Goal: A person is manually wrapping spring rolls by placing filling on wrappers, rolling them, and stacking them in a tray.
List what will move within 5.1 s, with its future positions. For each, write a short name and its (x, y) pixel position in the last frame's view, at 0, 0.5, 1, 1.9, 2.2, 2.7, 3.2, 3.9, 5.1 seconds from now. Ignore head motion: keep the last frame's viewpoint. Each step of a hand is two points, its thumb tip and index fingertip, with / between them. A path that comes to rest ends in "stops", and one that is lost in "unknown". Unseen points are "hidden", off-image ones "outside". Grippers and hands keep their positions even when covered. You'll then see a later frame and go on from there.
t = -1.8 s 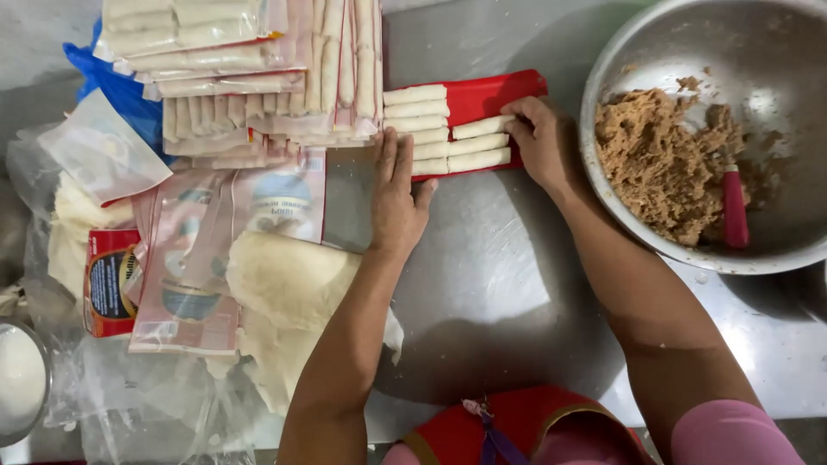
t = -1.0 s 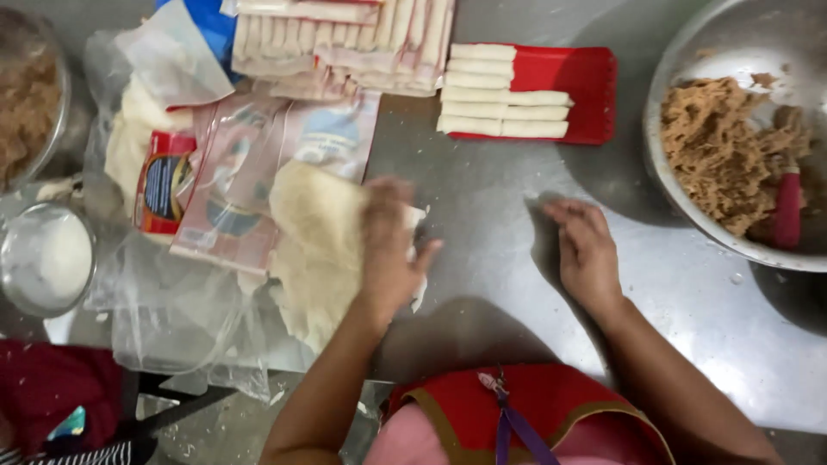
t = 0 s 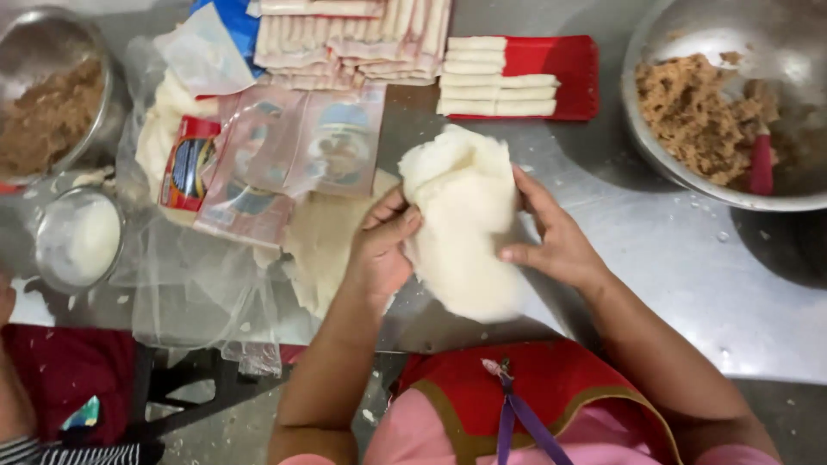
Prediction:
bunch of thin wrappers: (463, 220) (525, 209) (523, 211) (506, 240) (498, 245) (499, 236) (503, 238) (505, 246) (508, 228)
left hand: (415, 212)/(424, 186) (490, 237)/(488, 240) (484, 245)/(478, 252) (465, 243)/(465, 229) (469, 238)/(474, 194) (481, 222)/(484, 227) (496, 235)/(500, 220) (494, 239)/(500, 213) (481, 213)/(492, 204)
right hand: (499, 258)/(515, 169) (504, 244)/(507, 216) (478, 236)/(485, 226) (519, 228)/(522, 197) (492, 240)/(484, 227) (494, 253)/(517, 205) (489, 255)/(522, 197) (510, 227)/(513, 196) (531, 193)/(532, 193)

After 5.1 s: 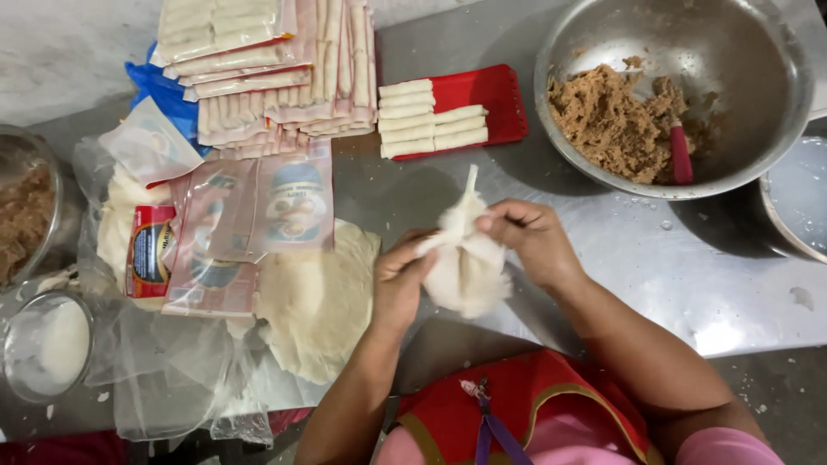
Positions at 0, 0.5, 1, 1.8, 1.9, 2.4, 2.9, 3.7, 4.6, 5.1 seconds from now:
bunch of thin wrappers: (465, 256) (450, 245) (461, 257) (425, 256) (416, 253) (338, 258) (321, 268) stops
thin spring roll wrapper: hidden hidden hidden (524, 238) (520, 239) (582, 218) (489, 215) (473, 232) stops
red-handled fork: (677, 133) (677, 133) (677, 133) (677, 133) (677, 133) (677, 133) (677, 133) (670, 131) (672, 140) (611, 200)
left hand: (435, 248)/(443, 237) (415, 226)/(423, 225) (418, 247)/(431, 242) (362, 231)/(365, 231) (353, 236)/(357, 236) (280, 251)/(262, 249) (348, 263)/(279, 248) (486, 307)/(490, 293) (449, 268)/(443, 238) (459, 284)/(458, 277)
right hand: (479, 220)/(480, 219) (479, 229)/(474, 224) (478, 212)/(477, 212) (561, 194)/(551, 208) (572, 193)/(561, 204) (655, 188)/(645, 205) (546, 212)/(536, 197) (684, 145)/(677, 131) (690, 147)/(669, 146) (629, 217)/(612, 200)

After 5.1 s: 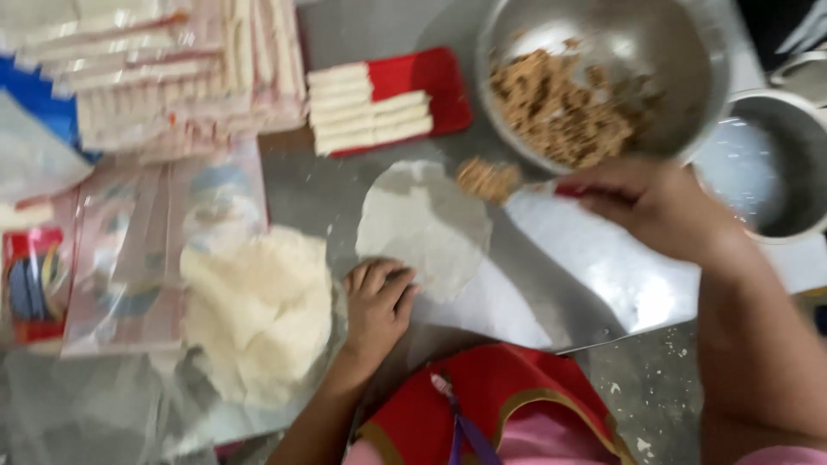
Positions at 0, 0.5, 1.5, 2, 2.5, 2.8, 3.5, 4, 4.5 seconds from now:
thin spring roll wrapper: (424, 230) (427, 229) (423, 223) (425, 224) (423, 220) (427, 216) (423, 207) (411, 205) (412, 214)
red-handled fork: (566, 190) (522, 250) (496, 261) (486, 262) (676, 135) (631, 124) stops
left hand: (416, 283)/(414, 275) (419, 287)/(422, 285) (416, 290)/(424, 284) (415, 289)/(423, 285) (428, 283)/(435, 290) (425, 257)/(432, 262) (445, 267)/(449, 236) (444, 243)/(450, 234) (395, 278)/(396, 249)
right hand: (582, 205)/(565, 187) (542, 257)/(519, 248) (516, 272)/(495, 257) (498, 269)/(475, 267) (693, 158)/(688, 125) (576, 207)/(561, 203) (466, 234)/(464, 235) (457, 236)/(459, 226) (445, 244)/(448, 236)

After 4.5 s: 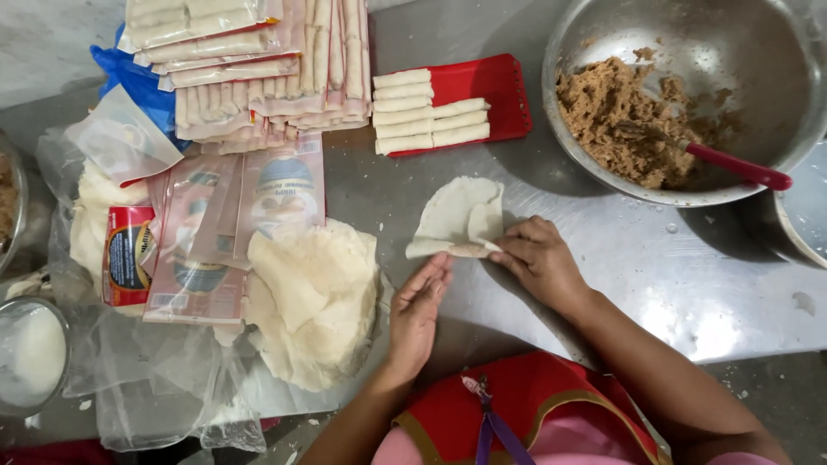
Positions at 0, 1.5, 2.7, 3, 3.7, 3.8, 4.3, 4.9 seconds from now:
thin spring roll wrapper: (459, 222) (476, 229) (473, 219) (472, 218) (470, 211) (472, 213) (473, 195) (470, 181)
left hand: (437, 283)/(441, 255) (463, 278)/(474, 255) (467, 247)/(471, 241) (465, 218)/(466, 210) (468, 223)/(469, 217) (461, 215)/(465, 214) (454, 167)/(458, 166) (404, 163)/(405, 138)
right hand: (489, 255)/(493, 247) (502, 259)/(500, 220) (483, 248)/(490, 235) (486, 225)/(492, 216) (480, 225)/(485, 220) (483, 214)/(488, 214) (490, 165)/(489, 160) (493, 191)/(485, 161)

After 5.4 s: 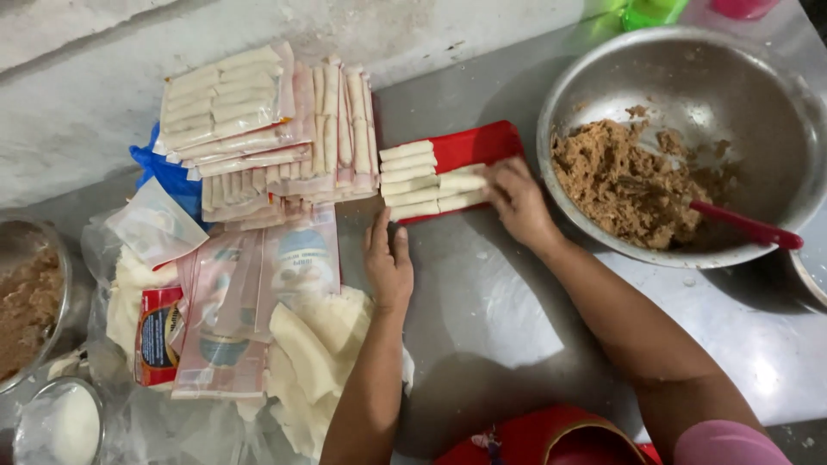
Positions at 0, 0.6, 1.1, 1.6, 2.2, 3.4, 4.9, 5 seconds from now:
bunch of thin wrappers: (317, 351) (317, 351) (317, 351) (361, 366) (502, 319) (488, 296) (507, 339) (507, 341)
thin spring roll wrapper: (464, 182) (459, 163) (463, 170) stops
left hand: (398, 229)/(388, 207) (409, 235)/(392, 211) (419, 251)/(392, 218) (348, 336)/(331, 323) (420, 279)/(448, 257) (465, 322)/(457, 307) (480, 331)/(484, 313) (488, 332)/(493, 312)
right hand: (482, 191)/(478, 177) (480, 156)/(466, 146) (495, 183)/(497, 148) (459, 355)/(447, 309) (540, 289)/(539, 272) (531, 317)/(527, 314) (530, 295)/(526, 287) (528, 289)/(514, 290)

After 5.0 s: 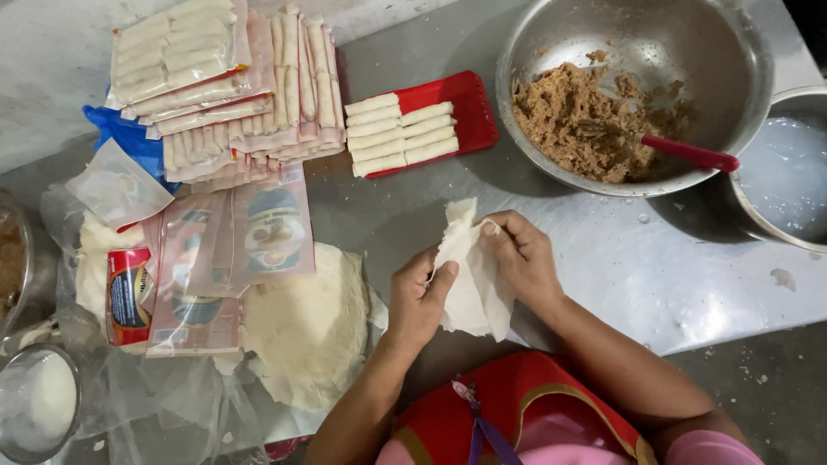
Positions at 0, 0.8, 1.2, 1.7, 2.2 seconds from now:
bunch of thin wrappers: (472, 274) (466, 281) (426, 280) (493, 291) (475, 288)
left hand: (451, 263)/(456, 245) (427, 261)/(441, 246) (375, 261)/(387, 242) (461, 258)/(477, 233) (451, 259)/(457, 250)
right hand: (489, 221)/(477, 224) (478, 239)/(484, 251) (540, 220)/(538, 230) (511, 257)/(505, 261) (491, 254)/(498, 259)

